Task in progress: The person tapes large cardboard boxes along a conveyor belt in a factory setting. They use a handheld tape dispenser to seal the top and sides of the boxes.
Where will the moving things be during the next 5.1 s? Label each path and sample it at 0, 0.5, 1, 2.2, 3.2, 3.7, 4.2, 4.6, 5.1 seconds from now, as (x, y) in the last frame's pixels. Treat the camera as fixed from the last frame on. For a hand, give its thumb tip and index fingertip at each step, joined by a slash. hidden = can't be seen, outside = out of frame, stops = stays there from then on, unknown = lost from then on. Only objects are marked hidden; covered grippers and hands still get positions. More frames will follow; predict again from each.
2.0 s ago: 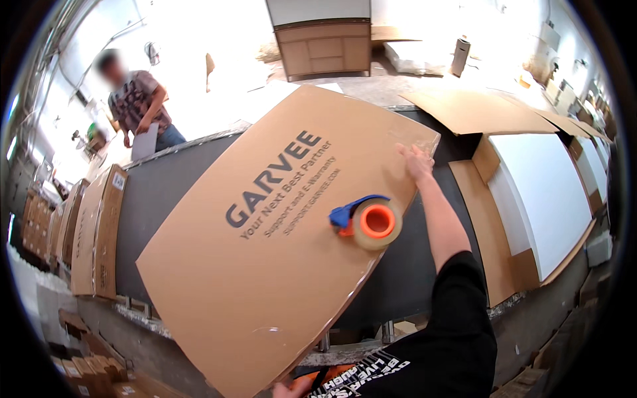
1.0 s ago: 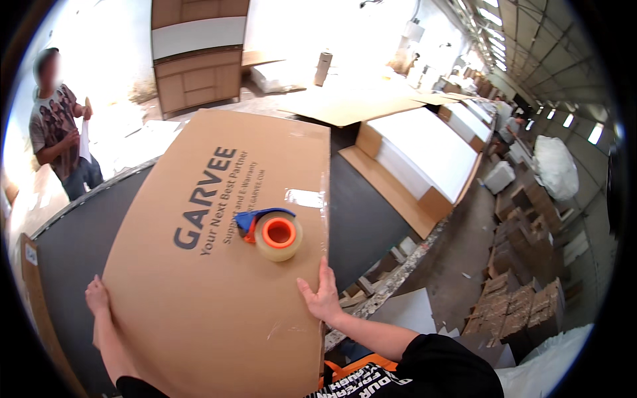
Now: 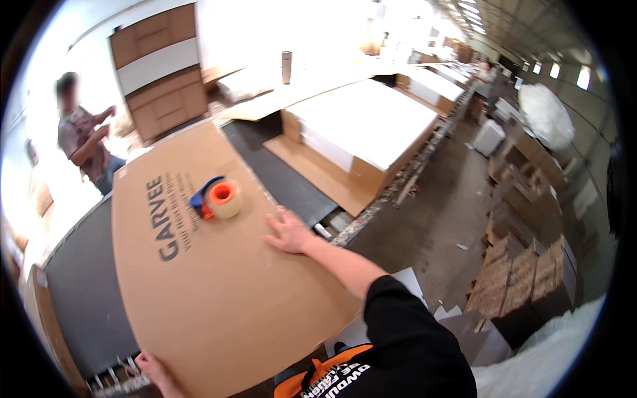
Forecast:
large closed GARVEE cardboard box: (209, 254) (220, 249) (228, 241) (207, 251) (203, 247) (193, 253) stops
blue and orange tape dispenser: (218, 198) (218, 198) (218, 198) (299, 221) (324, 298) (326, 344) (182, 326) (225, 375) (300, 366)
left hand: (140, 349)/(143, 353) (187, 360)/(160, 362) (253, 328)/(240, 295) (314, 290)/(308, 262) (298, 297)/(293, 267) (253, 341)/(245, 308) (201, 374)/(175, 350) (200, 375)/(176, 352) (209, 373)/(178, 342)
right hand: (266, 240)/(269, 216) (309, 295)/(288, 270) (357, 289)/(363, 282) (301, 215)/(299, 199) (327, 314)/(330, 306) (323, 351)/(326, 343) (168, 351)/(163, 328) (217, 397)/(222, 388) (305, 372)/(300, 350)

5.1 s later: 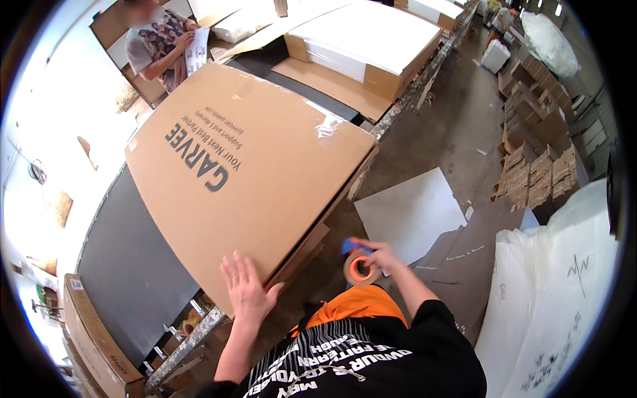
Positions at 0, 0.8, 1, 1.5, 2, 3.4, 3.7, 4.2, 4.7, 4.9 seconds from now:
blue and orange tape dispenser: (358, 264) (389, 162) (392, 220) (348, 220) (276, 298) (236, 332) (194, 306) (257, 319) (199, 314) (253, 344)
left hand: (280, 286)/(244, 259) (357, 177)/(340, 146) (354, 177)/(337, 147) (361, 168)/(346, 162) (304, 224)/(307, 220) (226, 325)/(245, 292) (220, 310)/(244, 308) (221, 311)/(243, 304) (220, 324)/(242, 302) (231, 320)/(246, 296)
right hand: (367, 266)/(357, 244) (399, 155)/(377, 153) (400, 215)/(376, 201) (359, 220)/(351, 201) (285, 302)/(290, 273) (240, 338)/(252, 316) (198, 317)/(198, 302) (263, 325)/(272, 303) (199, 328)/(195, 307) (255, 358)/(251, 342)

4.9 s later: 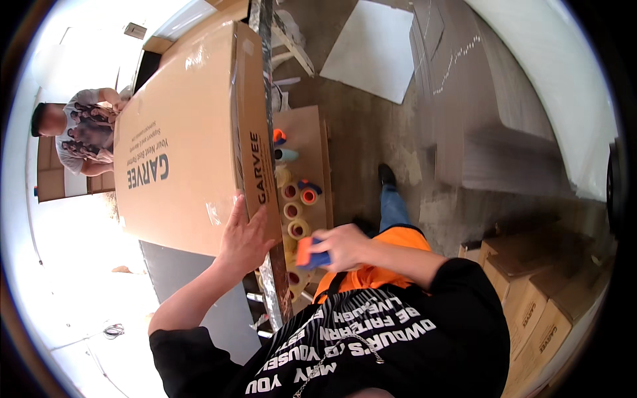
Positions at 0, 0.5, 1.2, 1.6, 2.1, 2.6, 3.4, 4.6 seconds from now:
large closed GARVEE cardboard box: (189, 154) (183, 149) (146, 123) stops
blue and orange tape dispenser: (315, 254) (392, 147) (322, 40) (293, 34) (272, 33) (294, 65) outside outside
large GARVEE cardboard box with white foam lining: (194, 25) (194, 25) (194, 25) (194, 25) (194, 25) (194, 25) (194, 25) outside
left hand: (272, 245)/(263, 210) (255, 140)/(242, 111) (256, 93)/(265, 76) (258, 69)/(223, 48) (257, 48)/(222, 54) (242, 65)/(238, 69) (188, 17)/(185, 21) outside
right hand: (328, 267)/(311, 253) (396, 164)/(394, 137) (336, 58)/(329, 41) (304, 39)/(291, 37) (281, 43)/(264, 62) (308, 79)/(292, 98) outside outside

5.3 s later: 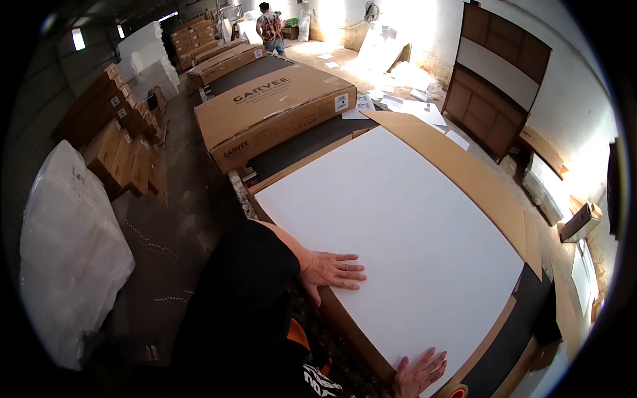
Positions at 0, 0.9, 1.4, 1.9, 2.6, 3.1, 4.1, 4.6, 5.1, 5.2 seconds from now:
large GARVEE cardboard box with white foam lining: (393, 234) (368, 225) (382, 218) (411, 243) (407, 237) (410, 231) (362, 217) (374, 224) (368, 237) (371, 239)
left hand: (317, 305)/(360, 287) (317, 299)/(347, 263) (271, 232)/(300, 198) (303, 307)/(343, 291) (303, 318)/(339, 313) (307, 315)/(352, 309) (281, 270)/(297, 250) (300, 248)/(333, 224) (291, 236)/(317, 217) (299, 241)/(315, 219)
right hand: (405, 360)/(432, 350) (324, 306)/(361, 280) (304, 288)/(333, 256) (345, 351)/(386, 327) (540, 269)/(532, 269) (535, 273)/(532, 277) (333, 309)/(375, 292) (328, 301)/(348, 303) (352, 294)/(368, 294) (353, 298)/(368, 298)

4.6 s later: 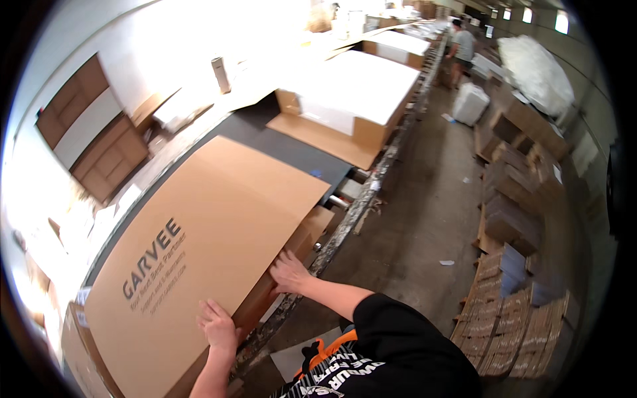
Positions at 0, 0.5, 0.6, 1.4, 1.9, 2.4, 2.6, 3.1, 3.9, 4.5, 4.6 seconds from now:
blue and orange tape dispenser: (317, 174) (317, 174) (317, 174) (317, 174) (317, 174) (304, 203) (344, 206) (243, 234) (293, 290) (220, 334) (190, 320)
large GARVEE cardboard box with white foam lining: (199, 259) (200, 275) (200, 275) (217, 285) (200, 267) (192, 277) (189, 280) (188, 281) (192, 285) (189, 291) (188, 289)
left hand: (240, 331)/(208, 302) (230, 340)/(204, 317) (232, 330)/(206, 319) (164, 179)/(166, 186) (262, 312)/(247, 274) (258, 321)/(249, 287) (257, 319)/(251, 284) (256, 314)/(253, 279) (256, 311)/(256, 279) (208, 369)/(197, 345) (209, 368)/(199, 345)
right hand: (281, 292)/(278, 274) (264, 268)/(261, 254) (268, 266)/(265, 254) (271, 279)/(267, 273) (272, 279)/(270, 276) (310, 209)/(320, 203) (350, 209)/(349, 199) (246, 238)/(243, 225) (303, 308)/(303, 294) (240, 330)/(225, 304) (207, 319)/(195, 294)

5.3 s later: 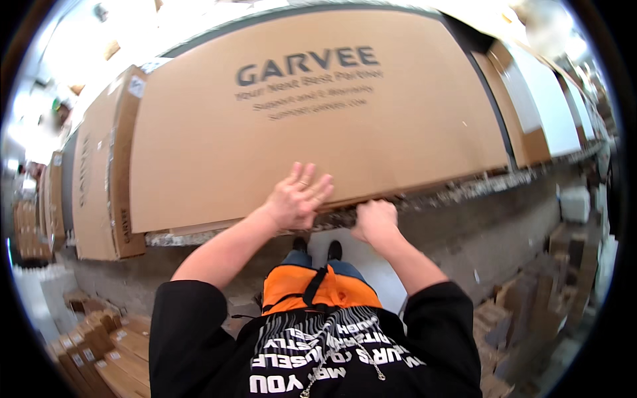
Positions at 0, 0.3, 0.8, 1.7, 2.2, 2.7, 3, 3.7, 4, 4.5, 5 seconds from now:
blue and orange tape dispenser: (370, 224) (355, 244) (292, 183) (272, 171) (261, 164) (261, 164) (261, 164) (235, 139) (236, 186) (265, 238) (149, 159)
large GARVEE cardboard box with white foam lining: (314, 114) (314, 114) (301, 118) (288, 143) (254, 152) (283, 123) (281, 113) (292, 113) (291, 108) (295, 96) (304, 103)
left hand: (308, 212)/(330, 188) (310, 209)/(332, 183) (210, 227)/(212, 202) (201, 217)/(207, 214) (197, 229)/(199, 229) (203, 240)/(196, 206) (199, 230)/(204, 193) (199, 222)/(203, 190) (201, 223)/(205, 191) (199, 221)/(199, 194) (191, 224)/(158, 190)
right hand: (365, 233)/(369, 225) (357, 249)/(364, 233) (321, 197)/(343, 149) (221, 29)/(233, 23) (204, 95)/(214, 82) (224, 219)/(221, 200) (226, 207)/(227, 197) (225, 137)/(240, 109) (219, 183)/(231, 170) (239, 243)/(245, 232) (148, 183)/(152, 162)

